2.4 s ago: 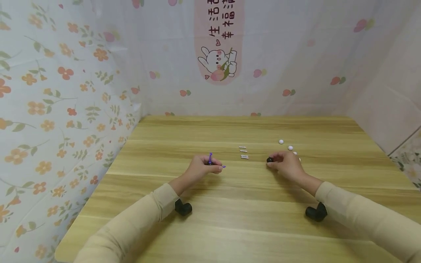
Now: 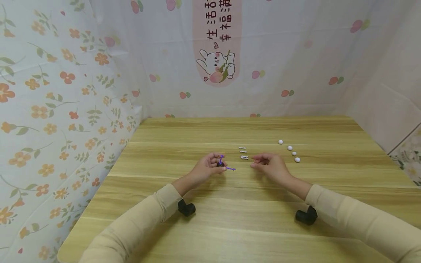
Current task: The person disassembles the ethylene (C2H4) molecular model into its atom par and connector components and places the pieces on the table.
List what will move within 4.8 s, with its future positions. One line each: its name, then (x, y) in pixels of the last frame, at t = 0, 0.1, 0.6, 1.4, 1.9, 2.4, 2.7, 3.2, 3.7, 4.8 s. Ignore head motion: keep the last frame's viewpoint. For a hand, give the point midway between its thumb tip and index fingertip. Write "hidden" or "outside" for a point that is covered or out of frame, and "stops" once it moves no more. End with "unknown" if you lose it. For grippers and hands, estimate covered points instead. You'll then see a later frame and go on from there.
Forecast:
black atom ball: (220, 164) (221, 164) (224, 164) (224, 163) (217, 161) (217, 162) (217, 162) (219, 162) (223, 164) (234, 167)
purple connector rod: (222, 159) (223, 158) (231, 160) (232, 162) (242, 161) (229, 167) (228, 168) (228, 168) stops
purple connector rod: (230, 168) (231, 169) (229, 174) (225, 173) (218, 171) (217, 173) (217, 174) (217, 174) (218, 174) (228, 168)
right hand: (255, 162) (252, 162) (238, 160) (238, 164) (248, 163) (235, 168) (233, 170) (233, 171) (237, 167) (235, 168)

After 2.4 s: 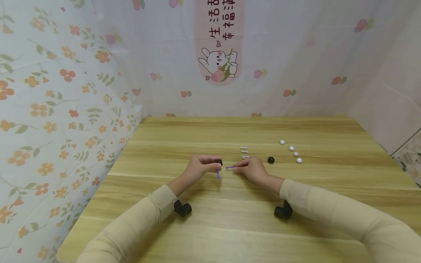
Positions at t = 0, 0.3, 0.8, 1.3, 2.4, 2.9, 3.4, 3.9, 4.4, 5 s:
black atom ball: (219, 162) (219, 162) (221, 163) (224, 164) (235, 168) (239, 166) (261, 159) (275, 160) (280, 163) (278, 166)
purple connector rod: (218, 173) (218, 174) (219, 175) (219, 174) (230, 168) (232, 167) (220, 162) (225, 165) (229, 169) (229, 172)
left hand: (224, 163) (224, 163) (224, 164) (227, 166) (233, 168) (233, 168) (221, 164) (226, 166) (229, 171) (229, 174)
right hand: (236, 169) (235, 171) (235, 171) (239, 167) (236, 168) (240, 168) (262, 160) (276, 161) (282, 164) (280, 166)

